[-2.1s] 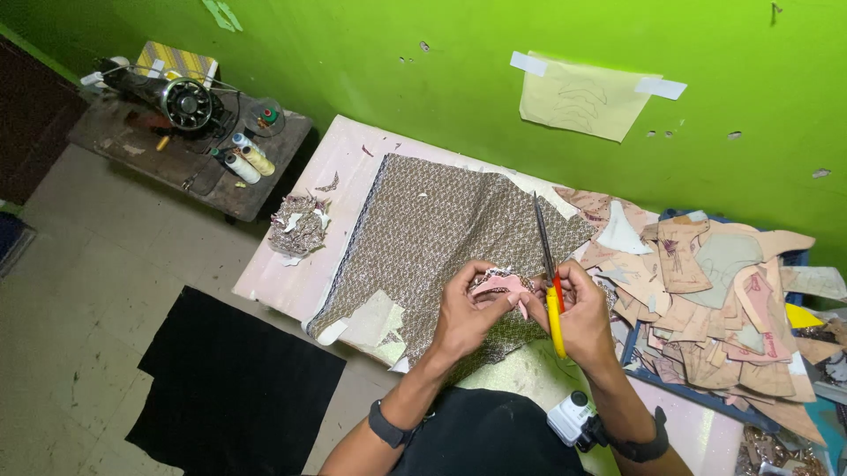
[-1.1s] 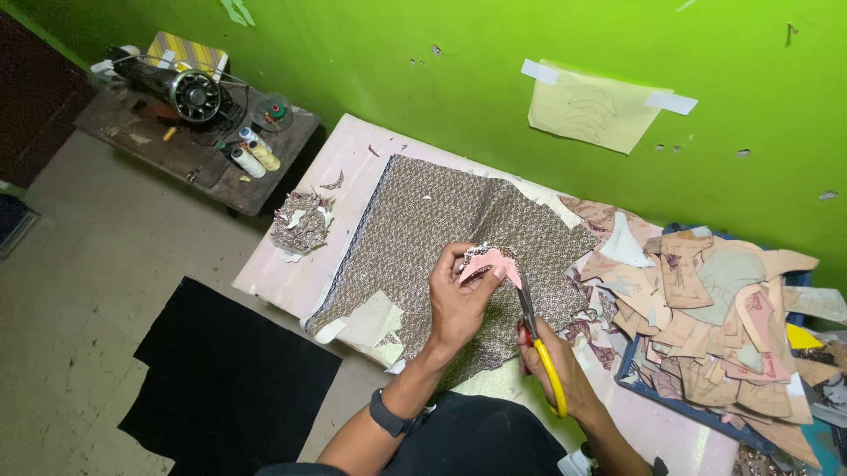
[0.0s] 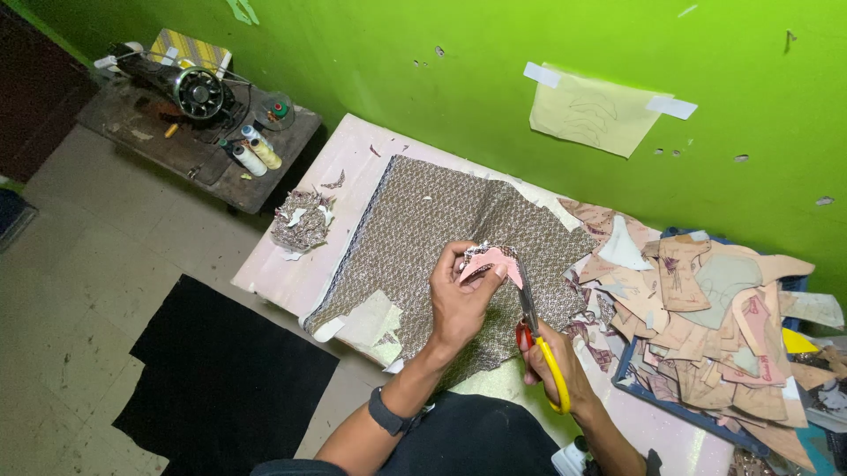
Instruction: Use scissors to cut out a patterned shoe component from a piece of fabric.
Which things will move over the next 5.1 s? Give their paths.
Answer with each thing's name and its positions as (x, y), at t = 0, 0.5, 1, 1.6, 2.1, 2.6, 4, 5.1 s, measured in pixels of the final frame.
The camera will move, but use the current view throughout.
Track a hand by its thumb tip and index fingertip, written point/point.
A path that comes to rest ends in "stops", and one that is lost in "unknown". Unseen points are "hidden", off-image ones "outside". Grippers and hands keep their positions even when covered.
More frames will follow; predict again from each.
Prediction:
scissors with yellow and red handles: (535, 329) (534, 329) (534, 327) (535, 327) (537, 331) (542, 335) (540, 337) (576, 293)
pink template with patterned fabric piece: (492, 260) (491, 261) (499, 268) (497, 266) (497, 273) (497, 278) (499, 286) (519, 307)
left hand: (500, 268)/(485, 249) (500, 270)/(486, 249) (506, 276)/(492, 255) (502, 273)/(487, 252) (509, 285)/(496, 263) (505, 291)/(496, 267) (506, 299)/(498, 277) (521, 322)/(519, 298)
right hand: (534, 345)/(527, 352) (525, 349)/(528, 352) (533, 352)/(525, 348) (525, 343)/(528, 351) (535, 352)/(531, 352) (535, 354)/(540, 354) (542, 364)/(542, 361) (533, 314)/(545, 293)

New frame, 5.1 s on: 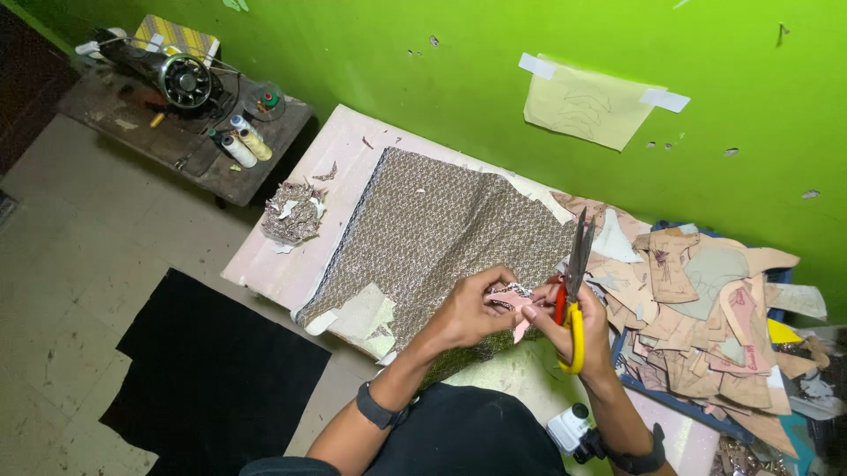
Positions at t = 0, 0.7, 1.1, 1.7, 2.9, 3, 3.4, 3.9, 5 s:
scissors with yellow and red handles: (573, 288) (569, 289) (582, 292) (562, 307) (542, 339) stops
left hand: (519, 317)/(516, 293) (516, 301)/(512, 287) (517, 296)/(521, 289) (510, 289)/(503, 286) (509, 290)/(503, 289) (509, 289)/(502, 288) (509, 292)/(501, 289) (510, 291)/(495, 275) (512, 302)/(501, 281)
right hand: (530, 309)/(543, 288) (526, 307)/(546, 302) (533, 304)/(553, 300) (532, 322)/(547, 324) (540, 352)/(533, 359) (537, 351)/(537, 360) (544, 354)/(540, 362) (539, 354)/(543, 361) (542, 358)/(535, 353)

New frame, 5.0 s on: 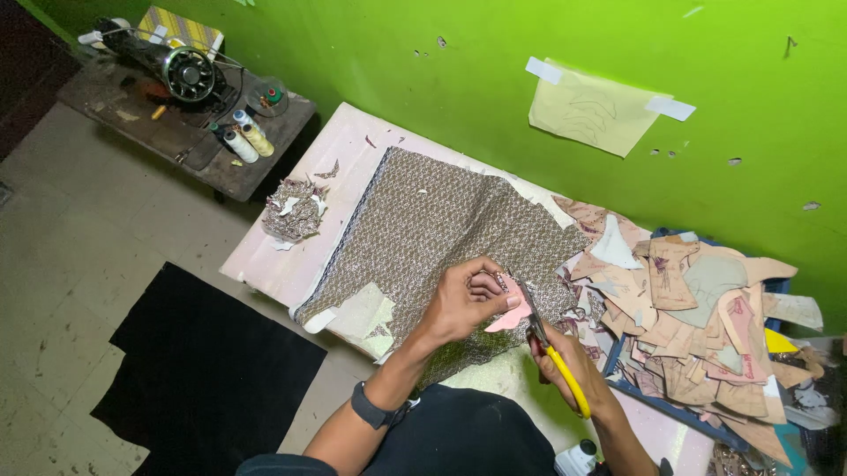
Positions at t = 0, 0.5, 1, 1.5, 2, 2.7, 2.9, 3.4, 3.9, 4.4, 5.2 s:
scissors with yellow and red handles: (544, 338) (540, 334) (540, 329) (541, 332) (575, 299) (561, 313) (545, 331) (540, 338) stops
pink template with patterned fabric piece: (512, 300) (519, 300) (515, 296) (512, 300) (515, 320) (508, 304) (502, 295) (504, 300) (502, 301) (504, 305) (513, 312)
left hand: (514, 302)/(503, 281) (520, 299)/(508, 285) (515, 292)/(505, 273) (513, 301)/(504, 280) (521, 322)/(513, 301) (512, 294)/(507, 285) (506, 286)/(502, 280) (510, 295)/(504, 287) (508, 294)/(503, 287) (509, 299)/(502, 289) (520, 307)/(509, 297)
right hand: (543, 358)/(536, 353) (544, 354)/(526, 350) (525, 345)/(530, 348) (542, 353)/(535, 357) (533, 318)/(545, 304) (533, 328)/(544, 332) (540, 346)/(538, 350) (539, 356)/(531, 357) (535, 357)/(538, 357) (542, 361)/(545, 364) (542, 367)/(533, 353)

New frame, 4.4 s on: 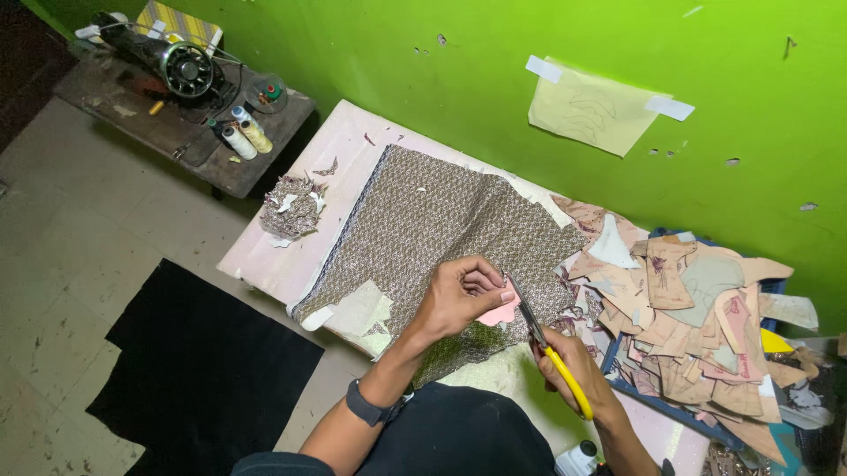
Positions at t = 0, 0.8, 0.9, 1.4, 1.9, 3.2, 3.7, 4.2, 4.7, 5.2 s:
scissors with yellow and red handles: (543, 340) (541, 339) (541, 339) (545, 321) (559, 298) (589, 300) (576, 285) (596, 278) stops
pink template with patterned fabric piece: (503, 303) (512, 310) (512, 310) (512, 311) (509, 334) (521, 300) (525, 319) (533, 299) (534, 298) (533, 291)
left hand: (508, 297)/(501, 287) (519, 305)/(508, 295) (520, 304)/(510, 295) (519, 307)/(512, 295) (516, 329)/(516, 320) (509, 292)/(507, 282) (524, 313)/(518, 299) (527, 318)/(518, 280) (531, 318)/(520, 285) (523, 313)/(524, 291)
right hand: (540, 359)/(543, 362) (541, 365)/(531, 351) (539, 362)/(531, 351) (527, 337)/(541, 343) (525, 322)/(538, 310) (547, 301)/(569, 303) (532, 302)/(552, 297) (548, 281)/(572, 283) stops

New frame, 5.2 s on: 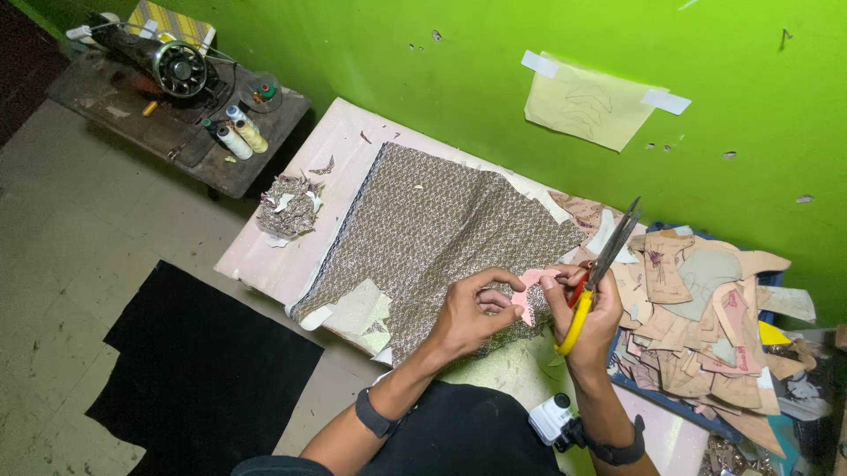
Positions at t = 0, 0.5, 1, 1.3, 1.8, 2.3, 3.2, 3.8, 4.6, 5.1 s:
scissors with yellow and red handles: (593, 279) (547, 335) (529, 337) (528, 336) (529, 335) (529, 333) (529, 330) (531, 328) (541, 328) (593, 298)
pink template with patterned fabric piece: (529, 290) (499, 256) (498, 257) (498, 257) (498, 257) (498, 257) (500, 260) (504, 262) (492, 260) (516, 310)
left hand: (520, 311)/(521, 289) (493, 280)/(490, 254) (493, 280)/(492, 254) (493, 279)/(492, 255) (495, 279)/(493, 254) (494, 282)/(493, 256) (498, 288)/(493, 260) (502, 290)/(494, 261) (486, 287)/(486, 255) (488, 326)/(510, 300)
right hand: (547, 280)/(569, 282) (537, 342)/(536, 349) (520, 347)/(519, 352) (518, 345)/(521, 354) (520, 345)/(523, 354) (516, 351)/(533, 349) (517, 349)/(531, 345) (517, 350)/(538, 347) (537, 352)/(532, 344) (546, 318)/(563, 311)

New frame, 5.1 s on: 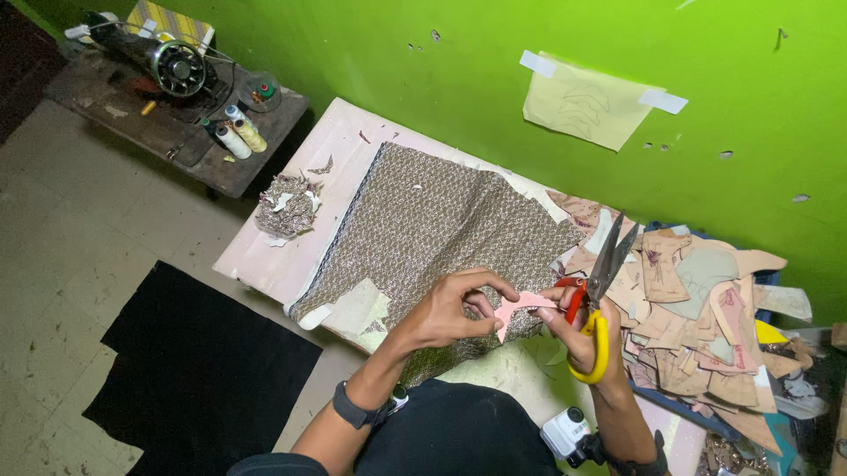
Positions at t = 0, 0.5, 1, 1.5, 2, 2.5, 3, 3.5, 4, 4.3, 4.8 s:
scissors with yellow and red handles: (594, 295) (587, 297) (582, 300) (576, 300) (586, 303) (574, 316) (547, 371) stops
pink template with patterned fabric piece: (517, 307) (516, 310) (514, 312) (507, 314) (502, 315) (484, 304) (473, 297) (478, 313) stops
left hand: (491, 322)/(512, 296) (510, 304)/(512, 288) (519, 310)/(520, 299) (505, 308)/(518, 299) (498, 307)/(511, 301) (486, 296)/(501, 288) (476, 290)/(496, 292) (485, 309)/(503, 312) stops
right hand: (548, 314)/(564, 308) (539, 306)/(557, 305) (534, 308)/(553, 309) (531, 311)/(550, 306) (542, 319)/(558, 315) (551, 337)/(554, 333) (559, 396)/(556, 396) (560, 397)/(552, 391) (560, 398)/(560, 390) (555, 395)/(566, 390) (550, 398)/(567, 383)

